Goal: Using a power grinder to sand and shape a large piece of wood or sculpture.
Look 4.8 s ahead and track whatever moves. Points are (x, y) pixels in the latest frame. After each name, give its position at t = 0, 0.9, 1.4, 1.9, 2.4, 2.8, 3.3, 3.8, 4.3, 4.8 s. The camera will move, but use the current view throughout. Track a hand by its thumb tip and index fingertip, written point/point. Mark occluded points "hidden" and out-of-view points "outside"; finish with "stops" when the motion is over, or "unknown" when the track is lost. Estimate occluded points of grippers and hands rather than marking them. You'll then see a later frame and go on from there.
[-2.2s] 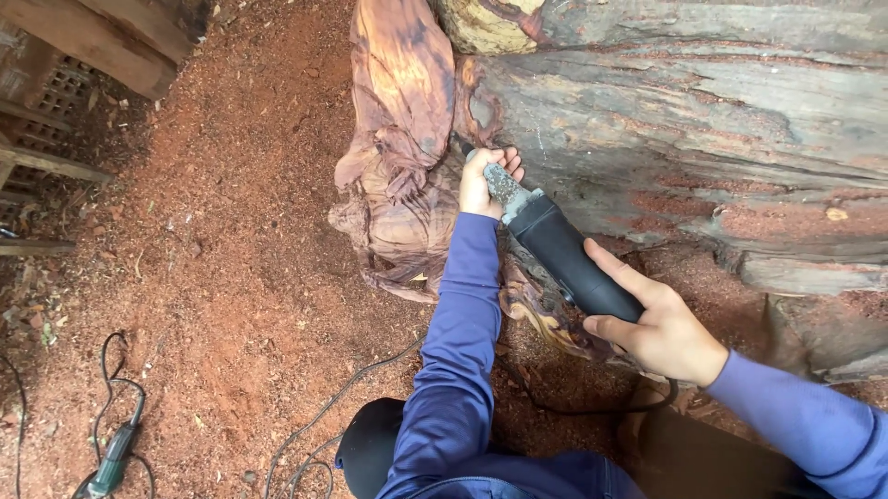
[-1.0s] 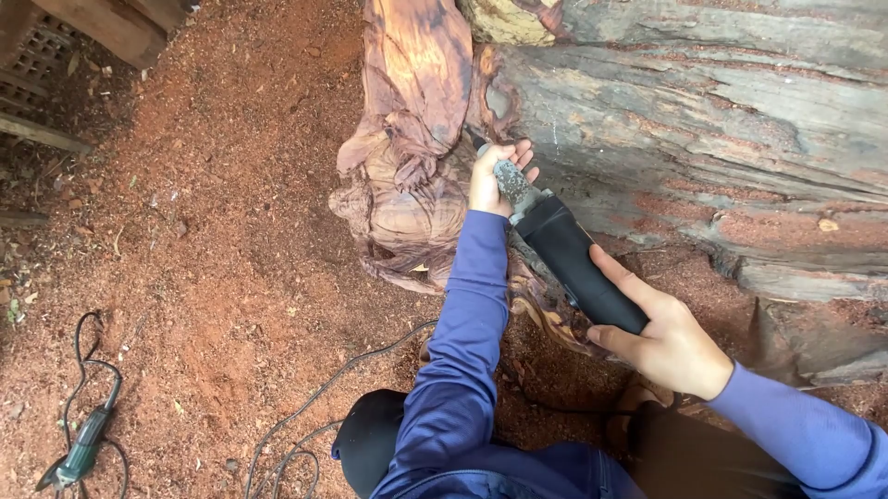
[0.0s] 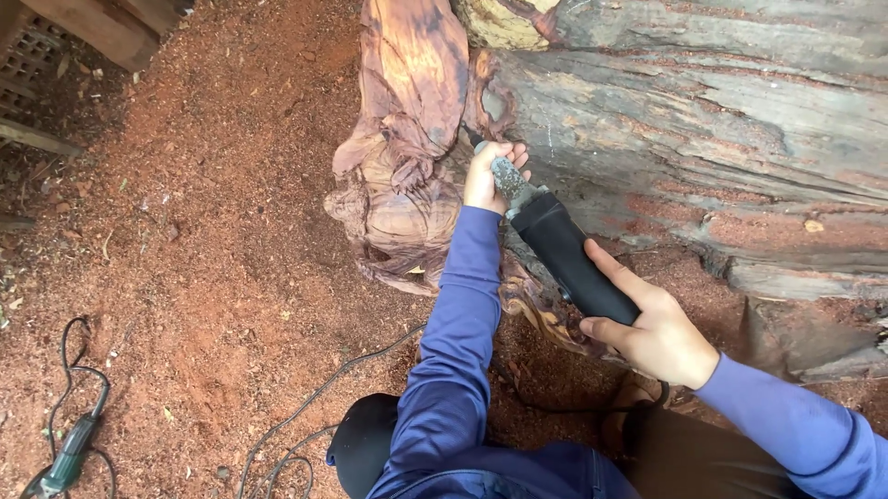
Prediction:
black and silver die grinder: (554, 240) (555, 235) (558, 235) (557, 234) (562, 230) (570, 230) (569, 230) (563, 222) (558, 229) (562, 235)
left hand: (512, 144)/(511, 148) (511, 147)/(509, 150) (503, 157)/(508, 157) (494, 164)/(497, 166) (499, 161)/(501, 164) (503, 156)/(508, 156) (499, 159)/(505, 157) (501, 154)/(504, 155) (490, 166)/(492, 168) (488, 176)/(488, 180)
right hand: (586, 320)/(581, 245) (585, 317)/(581, 246) (602, 313)/(594, 244) (610, 306)/(591, 237) (620, 306)/(601, 234) (624, 307)/(608, 233) (630, 301)/(608, 233) (619, 297)/(601, 231) (625, 297)/(597, 230) (633, 297)/(597, 234)

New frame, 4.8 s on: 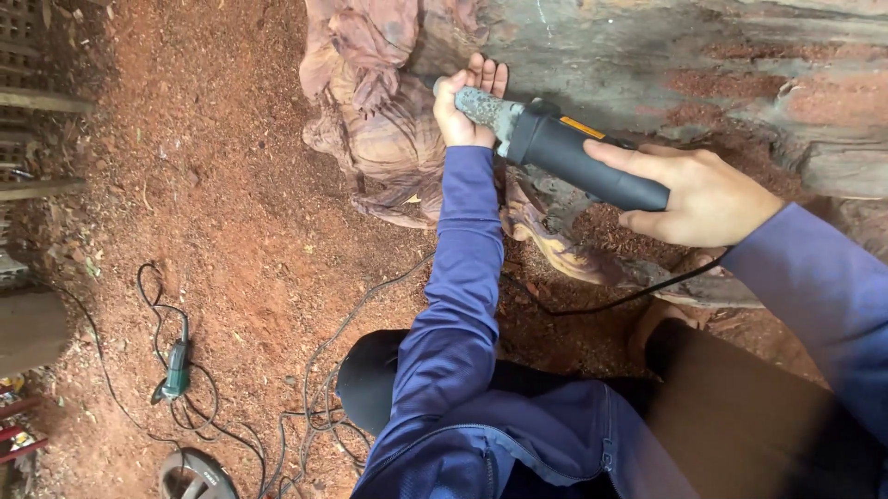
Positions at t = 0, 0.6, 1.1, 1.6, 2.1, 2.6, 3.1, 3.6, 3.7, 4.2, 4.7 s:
black and silver die grinder: (552, 144) (539, 146) (550, 143) (554, 135) (548, 148) (537, 154) (536, 146) (536, 140) (539, 138) (542, 128) (547, 129)
left hand: (465, 74)/(466, 79) (458, 79)/(464, 79) (470, 70)/(470, 75) (476, 62)/(479, 64) (466, 78)/(469, 73) (449, 90)/(451, 99) (442, 88)/(445, 99) (453, 75)/(455, 82) (459, 74)/(461, 78) (460, 61)/(463, 62) (479, 40)/(486, 36)
right hand: (631, 222)/(587, 144) (616, 225)/(571, 148) (617, 228)/(588, 145) (621, 224)/(590, 141) (629, 230)/(593, 150) (623, 219)/(577, 150) (619, 207)/(580, 145) (610, 207)/(578, 144) (608, 208)/(573, 140) (608, 195)/(568, 120) (583, 212)/(550, 125)

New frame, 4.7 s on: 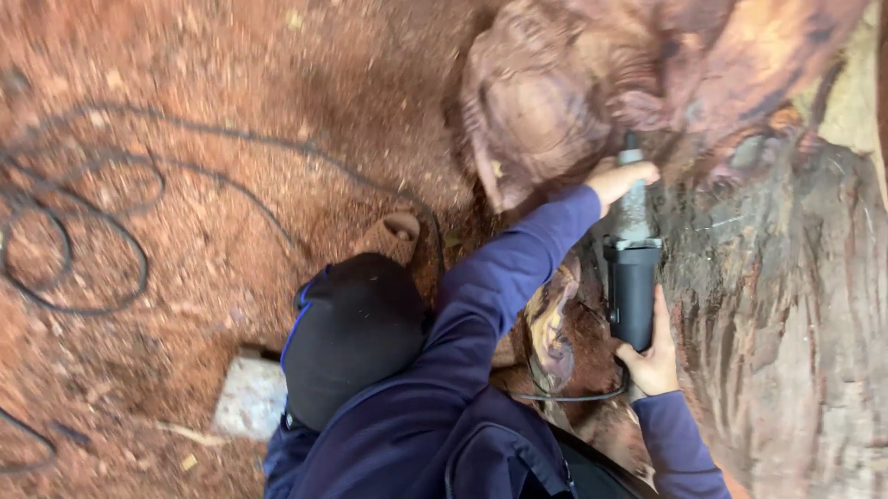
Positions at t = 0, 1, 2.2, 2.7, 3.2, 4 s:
left hand: (662, 175)/(654, 171) (666, 177)/(656, 184) (662, 180)/(649, 180) (660, 177)/(649, 179) (660, 181)/(650, 176) (618, 166)/(617, 167)
right hand: (610, 336)/(658, 280) (608, 333)/(663, 287) (611, 341)/(661, 289) (611, 337)/(659, 288) (616, 345)/(663, 292) (620, 354)/(663, 303)

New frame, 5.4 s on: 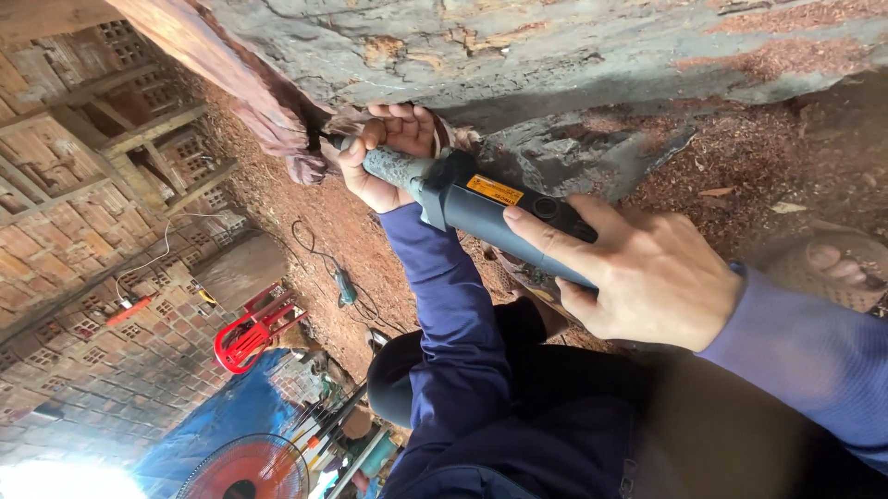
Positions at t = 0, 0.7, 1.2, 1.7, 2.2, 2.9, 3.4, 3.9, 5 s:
black and silver die grinder: (477, 207) (484, 208) (504, 221) (497, 216) (493, 205) (488, 214) (547, 243) (501, 202) (482, 224)
left hand: (361, 145)/(370, 146) (369, 158)/(377, 165) (405, 139)/(406, 130) (389, 123)/(392, 114) (405, 97)/(416, 99) (408, 96)/(421, 90) (450, 91)/(462, 65) (404, 96)/(424, 56) (388, 126)/(411, 131)
right hand: (558, 286)/(513, 218) (565, 281)/(513, 229) (600, 296)/(543, 235) (587, 302)/(516, 223) (559, 312)/(501, 230) (536, 323)/(481, 251) (600, 404)/(559, 299) (568, 333)/(522, 259) (569, 337)/(521, 266)

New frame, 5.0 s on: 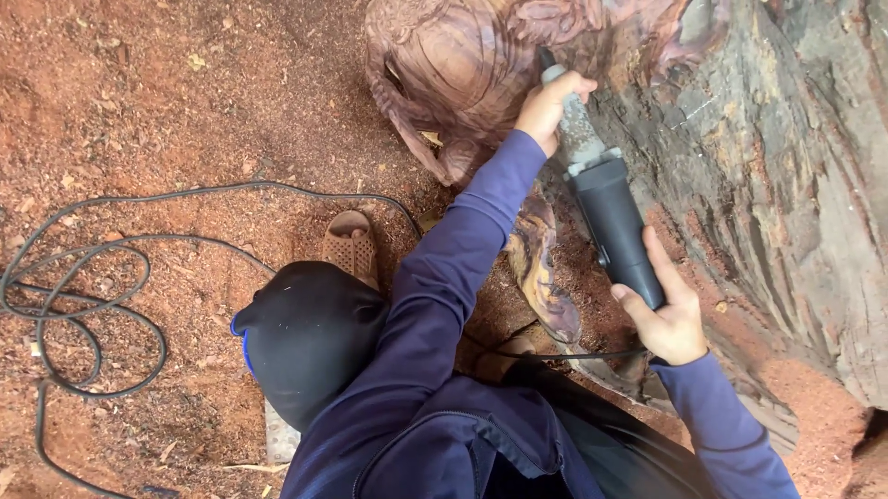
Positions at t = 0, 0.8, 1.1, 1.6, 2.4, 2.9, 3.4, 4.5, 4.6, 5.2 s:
black and silver die grinder: (602, 195) (615, 208) (614, 203) (607, 197) (612, 212) (612, 209) (617, 210) (624, 228) (623, 228) (628, 234)
left hand: (591, 85)/(578, 102) (599, 107)/(584, 114) (597, 103)/(585, 114) (588, 93)/(582, 109) (591, 108)/(589, 121) (593, 107)/(586, 123) (597, 109)/(585, 127) (590, 134)/(593, 144) (589, 135)/(594, 144) (581, 137)/(589, 124)
right hand: (619, 290)/(651, 232) (632, 305)/(664, 247) (631, 302)/(663, 244) (627, 297)/(657, 239) (632, 310)/(662, 251) (633, 309)/(664, 250) (640, 311)/(671, 250) (655, 323)/(679, 259) (656, 324)/(679, 259) (674, 328)/(690, 263)

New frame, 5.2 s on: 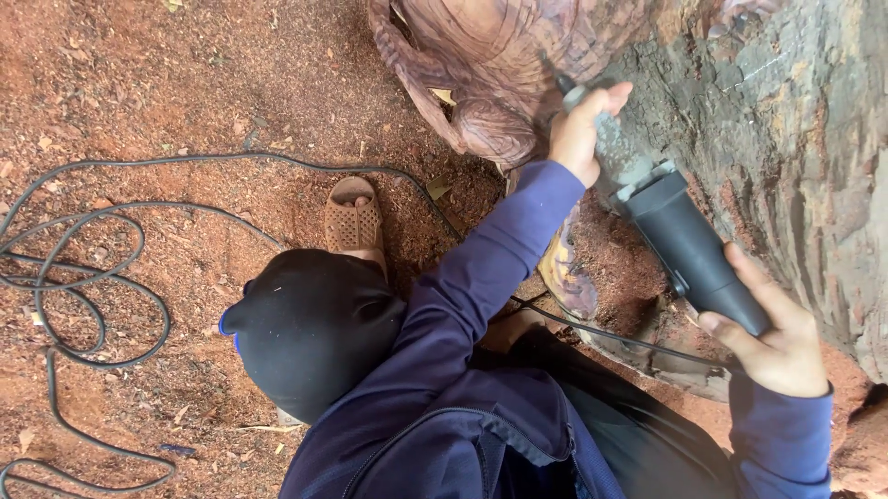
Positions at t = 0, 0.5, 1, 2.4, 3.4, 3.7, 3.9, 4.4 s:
black and silver die grinder: (663, 215) (668, 186) (659, 170) (697, 182) (694, 190) (702, 193) (709, 191) (717, 174)
left hand: (618, 101)/(628, 84) (633, 72)/(627, 85) (633, 51)/(624, 70) (683, 54)/(668, 76) (668, 70)/(674, 79) (676, 76)/(672, 89) (682, 74)/(678, 85) (695, 48)/(685, 65)
right hand: (704, 319)/(731, 251) (697, 295)/(732, 230) (682, 283)/(722, 220) (708, 295)/(759, 232) (717, 305)/(766, 238) (726, 309)/(772, 242) (728, 310)/(777, 243) (728, 297)/(783, 232)

